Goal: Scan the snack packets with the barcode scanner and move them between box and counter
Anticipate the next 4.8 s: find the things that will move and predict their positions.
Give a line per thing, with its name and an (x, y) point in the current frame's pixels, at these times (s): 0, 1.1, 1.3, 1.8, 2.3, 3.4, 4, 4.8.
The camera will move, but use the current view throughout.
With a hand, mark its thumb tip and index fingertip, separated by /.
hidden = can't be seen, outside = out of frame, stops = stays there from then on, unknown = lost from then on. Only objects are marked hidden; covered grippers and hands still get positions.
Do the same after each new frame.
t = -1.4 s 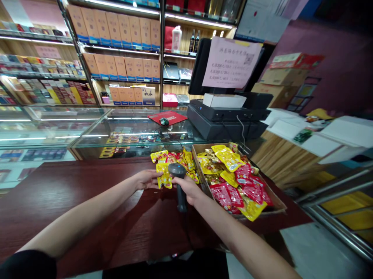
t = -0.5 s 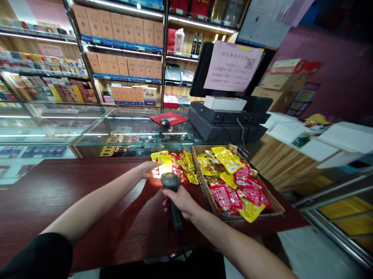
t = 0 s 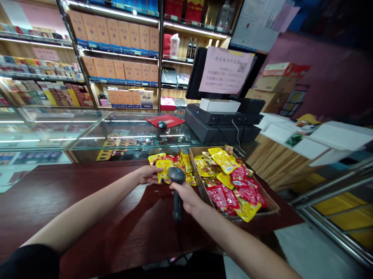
dark gray barcode scanner: (177, 184) (254, 172) (222, 170) (183, 177) (183, 181) (173, 193) (171, 195) (228, 163)
yellow snack packet: (164, 170) (226, 183) stops
red snack packet: hidden hidden hidden (169, 164) (169, 171) (163, 167) (163, 167) (202, 152)
left hand: (164, 170)/(164, 169) (206, 146)/(209, 156) (188, 149)/(192, 158) (157, 164)/(161, 171) (170, 172)/(169, 175) (167, 166)/(162, 165) (167, 165)/(163, 165) (206, 147)/(201, 145)
right hand: (169, 186)/(169, 182) (241, 170)/(240, 164) (213, 169)/(212, 165) (175, 176)/(178, 176) (176, 179)/(177, 177) (164, 194)/(166, 196) (162, 195)/(164, 199) (219, 161)/(220, 159)

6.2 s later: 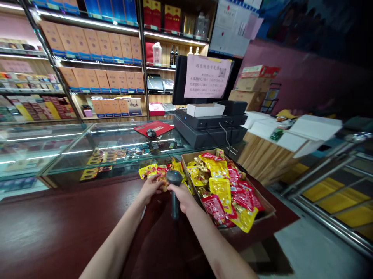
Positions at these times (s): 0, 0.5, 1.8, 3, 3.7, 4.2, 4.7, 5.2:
dark gray barcode scanner: (174, 187) (181, 190) (172, 190) (257, 174) (172, 182) (169, 181) (173, 185) (167, 197)
gold foil snack packet: (163, 181) (166, 185) (162, 173) hidden (236, 172) stops
red snack packet: (163, 168) (163, 168) (163, 168) (163, 168) (163, 168) (157, 179) (158, 179) (158, 170)
left hand: (166, 180)/(162, 174) (165, 181)/(163, 184) (167, 180)/(167, 177) (221, 164)/(219, 157) (152, 171)/(154, 170) (150, 169)/(155, 174) (159, 179)/(157, 177) (158, 173)/(156, 172)
right hand: (168, 187)/(167, 184) (174, 190)/(171, 184) (165, 193)/(166, 197) (247, 169)/(245, 165) (165, 180)/(164, 178) (162, 179)/(163, 179) (165, 185)/(164, 182) (160, 199)/(161, 203)

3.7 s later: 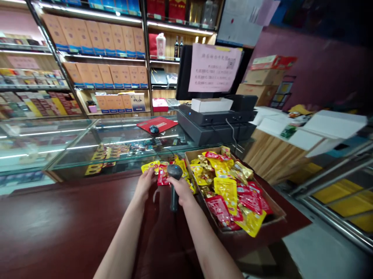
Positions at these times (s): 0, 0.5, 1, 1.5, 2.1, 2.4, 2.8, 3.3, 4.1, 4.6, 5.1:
dark gray barcode scanner: (174, 181) (172, 179) (175, 184) (168, 196) (164, 199) (164, 198) (176, 182) (240, 158) (175, 164) (163, 166) (168, 193)
red snack packet: (163, 175) (159, 176) (160, 177) (160, 168) (157, 167) (157, 167) (160, 171) (214, 152) (214, 156) stops
yellow snack packet with red label: (150, 167) (150, 167) (150, 167) (150, 167) (150, 167) (150, 167) (150, 167) (150, 167) (154, 168) (156, 169) (161, 196)
left hand: (154, 169)/(157, 168) (152, 167)/(158, 171) (161, 177)/(159, 175) (160, 171)/(158, 169) (156, 170)/(156, 169) (157, 170)/(156, 169) (160, 173)/(158, 171) (216, 152)/(214, 148) (157, 158)/(156, 155) (153, 168)/(154, 164) (159, 203)/(161, 192)
right hand: (167, 178)/(166, 176) (164, 176)/(165, 176) (167, 183)/(166, 180) (161, 197)/(162, 201) (155, 201)/(158, 207) (156, 202)/(158, 207) (167, 183)/(168, 178) (230, 153)/(228, 151) (168, 161)/(168, 161) (156, 166)/(156, 165) (161, 194)/(160, 192)

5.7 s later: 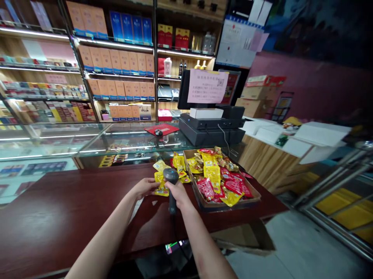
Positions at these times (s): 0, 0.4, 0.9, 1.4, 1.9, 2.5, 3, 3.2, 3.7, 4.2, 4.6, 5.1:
dark gray barcode scanner: (171, 183) (167, 190) (165, 192) (173, 183) (220, 153) (224, 151) (185, 161) (169, 166) (168, 166) (169, 172) (171, 177) (169, 194)
yellow snack packet with red label: (161, 184) (160, 168) (161, 167) (163, 170) (205, 148) (211, 153) (217, 158) stops
pale yellow snack packet: (160, 166) (160, 166) (160, 166) (160, 166) (160, 166) (160, 166) (160, 166) (161, 165) (162, 168) (160, 181) (160, 176) (163, 167)
left hand: (162, 183)/(163, 183) (162, 170)/(162, 171) (163, 170)/(162, 171) (166, 168)/(165, 171) (207, 147)/(206, 145) (202, 147)/(201, 146) (164, 156)/(163, 155) (158, 160)/(156, 159) (161, 165)/(158, 162) (163, 181)/(160, 182) (164, 172)/(163, 175) (166, 166)/(165, 166)
right hand: (165, 183)/(164, 180) (160, 191)/(160, 192) (158, 193)/(159, 196) (166, 183)/(166, 180) (212, 149)/(211, 148) (215, 147)/(215, 146) unknown

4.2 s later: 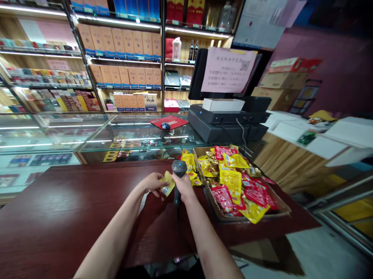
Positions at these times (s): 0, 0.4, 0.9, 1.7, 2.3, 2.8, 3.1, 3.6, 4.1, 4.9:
dark gray barcode scanner: (178, 175) (182, 185) (180, 205) (189, 198) (249, 165) (253, 149) (250, 150) (196, 182) (195, 185) (190, 184)
pale yellow snack packet: (167, 184) (168, 178) (172, 169) (174, 172) (221, 164) (229, 157) stops
yellow snack packet: hidden hidden hidden hidden (183, 179) (183, 179) (183, 179) (183, 179) (185, 178) (177, 184)
left hand: (171, 185)/(167, 184) (173, 175)/(171, 177) (175, 168)/(174, 168) (179, 172)/(177, 171) (221, 159)/(223, 159) (230, 144)/(229, 144) (213, 146)/(212, 145) (183, 169)/(183, 167) (189, 181)/(189, 177) (182, 183)/(179, 183)
right hand: (171, 174)/(171, 174) (173, 186)/(173, 178) (171, 208)/(169, 208) (181, 201)/(181, 192) (239, 164)/(235, 158) (243, 148)/(242, 145) (239, 149)/(236, 145) (188, 181)/(187, 176) (188, 183)/(187, 178) (184, 184)/(181, 178)

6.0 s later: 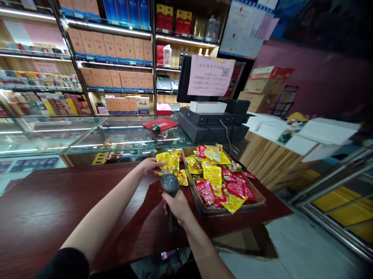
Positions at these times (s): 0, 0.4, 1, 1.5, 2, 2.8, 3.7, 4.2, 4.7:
dark gray barcode scanner: (170, 191) (170, 192) (201, 178) (255, 178) (254, 175) (181, 182) (178, 186) (162, 198) (162, 197)
yellow snack packet: (164, 163) (164, 163) (182, 171) (227, 170) (225, 183) stops
yellow snack packet: (174, 162) (174, 162) (174, 162) (174, 162) (174, 162) (174, 162) (166, 169) (159, 170) (161, 169)
left hand: (167, 164)/(165, 162) (167, 163)/(165, 163) (184, 169)/(184, 171) (230, 164)/(233, 166) (213, 158)/(214, 159) (173, 173)/(175, 173) (168, 177)/(166, 179) (161, 175)/(160, 172) (162, 173)/(161, 171)
right hand: (162, 194)/(164, 198) (162, 192)/(164, 198) (192, 178)/(191, 173) (244, 178)/(239, 170) (242, 176)/(239, 169) (175, 183)/(174, 176) (172, 188)/(171, 183) (155, 200)/(157, 205) (156, 199)/(158, 203)

